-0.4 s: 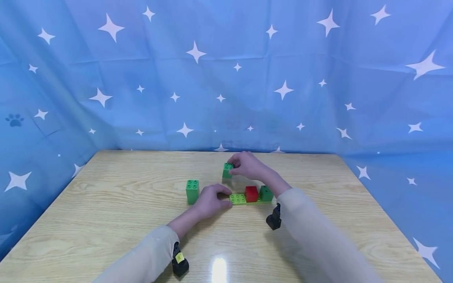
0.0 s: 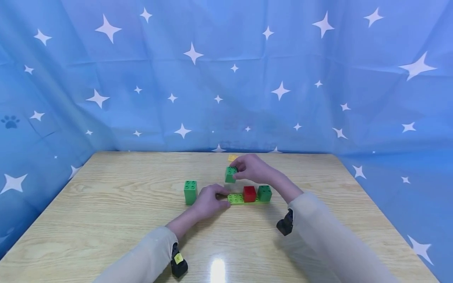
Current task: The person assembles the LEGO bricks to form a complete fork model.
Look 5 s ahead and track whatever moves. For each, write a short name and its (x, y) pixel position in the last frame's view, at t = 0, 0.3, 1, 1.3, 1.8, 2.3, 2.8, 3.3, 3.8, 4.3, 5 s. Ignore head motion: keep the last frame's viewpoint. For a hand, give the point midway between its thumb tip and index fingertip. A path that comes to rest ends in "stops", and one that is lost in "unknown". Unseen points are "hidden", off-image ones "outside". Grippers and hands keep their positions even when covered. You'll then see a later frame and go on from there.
small green brick: (231, 175) (236, 183) (236, 192) (236, 193) (235, 194) (235, 194) (235, 195) (234, 194) stops
right hand: (237, 172) (242, 181) (243, 191) (242, 193) (241, 194) (240, 195) (240, 196) (239, 196) (239, 196) (239, 197) (237, 189)

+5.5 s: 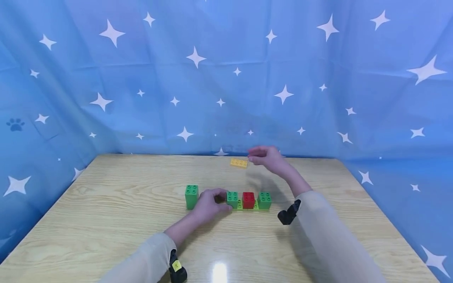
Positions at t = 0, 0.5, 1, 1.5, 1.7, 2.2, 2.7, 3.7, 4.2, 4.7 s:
yellow plate: (239, 163) (239, 163) (239, 162) (240, 166) (241, 169) (243, 176) (242, 183) stops
right hand: (253, 157) (251, 161) (249, 164) (250, 169) (251, 171) (253, 179) (252, 185) (255, 179) (265, 185) (269, 199)

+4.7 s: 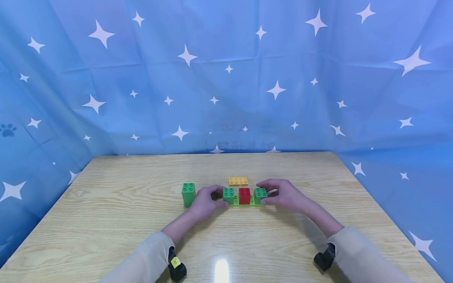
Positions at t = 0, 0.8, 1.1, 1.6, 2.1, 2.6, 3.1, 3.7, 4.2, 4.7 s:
small green brick: (229, 196) (228, 194) (228, 194) (228, 193) (228, 187) (227, 175) stops
small green brick: (260, 196) (260, 194) (260, 194) (259, 193) (259, 186) (257, 175) (254, 173) stops
red brick: (244, 196) (244, 195) (243, 194) (243, 194) (244, 187) (242, 176) stops
long lime green plate: (244, 205) (244, 204) (243, 203) (243, 202) (244, 196) (242, 185) (239, 182) stops
left hand: (233, 197) (233, 194) (232, 193) (235, 191) (235, 183) (234, 172) (231, 169) stops
right hand: (265, 194) (264, 194) (264, 194) (261, 193) (260, 185) (258, 173) (255, 171) stops

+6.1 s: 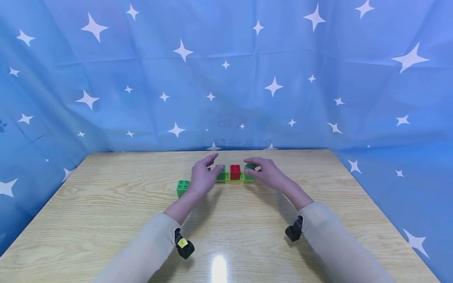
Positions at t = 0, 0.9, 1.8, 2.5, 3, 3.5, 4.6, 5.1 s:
small green brick: (221, 173) (221, 173) (221, 173) (221, 173) (221, 173) (221, 173) (217, 171) (210, 170)
yellow plate: (235, 182) (235, 182) (235, 182) (235, 182) (235, 182) (235, 182) (231, 182) (225, 182)
tall green brick: (183, 189) (183, 189) (186, 194) (208, 200) (217, 204) stops
left hand: (225, 159) (184, 173) (191, 193) (213, 201) (222, 206) (207, 190) (220, 174) (215, 172)

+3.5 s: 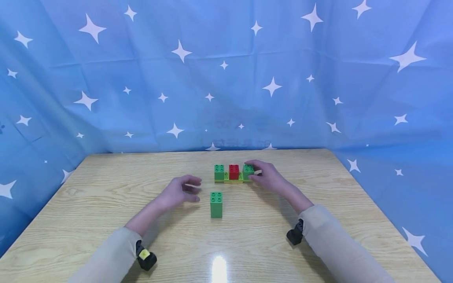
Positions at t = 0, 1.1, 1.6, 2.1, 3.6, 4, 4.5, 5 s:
small green brick: (219, 172) (216, 172) (209, 170) (202, 172) (196, 186) stops
small green brick: (248, 172) (245, 172) (241, 171) (237, 172) (236, 185) stops
red brick: (234, 172) (231, 172) (226, 171) (220, 173) (216, 185) stops
long lime green plate: (234, 180) (231, 180) (225, 180) (220, 183) (216, 197) stops
yellow plate: (234, 182) (230, 183) (225, 182) (220, 184) (216, 199) stops
left hand: (206, 190) (219, 174) (214, 172) (206, 173) (202, 182) stops
right hand: (252, 170) (249, 172) (245, 171) (241, 173) (241, 186) stops

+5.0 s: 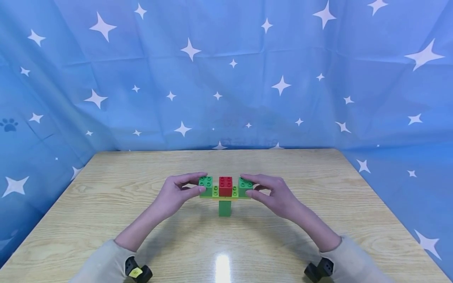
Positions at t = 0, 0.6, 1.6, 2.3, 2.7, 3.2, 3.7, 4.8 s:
small green brick: (206, 186) (206, 185) (206, 187) (206, 186) (206, 186) (206, 187) (206, 187) (216, 178)
small green brick: (246, 186) (245, 185) (245, 187) (245, 187) (245, 186) (245, 187) (246, 188) (252, 178)
red brick: (226, 186) (225, 185) (226, 187) (225, 187) (225, 186) (226, 187) (225, 188) (234, 178)
long lime green plate: (226, 197) (225, 196) (226, 198) (225, 198) (225, 197) (225, 198) (225, 198) (234, 189)
yellow plate: (225, 200) (225, 199) (226, 200) (225, 200) (225, 199) (225, 200) (225, 201) (234, 193)
left hand: (211, 182) (210, 182) (211, 183) (211, 183) (209, 182) (202, 187) (205, 188) (216, 178)
right hand: (251, 185) (250, 182) (251, 184) (250, 184) (253, 181) (259, 186) (255, 190) (262, 178)

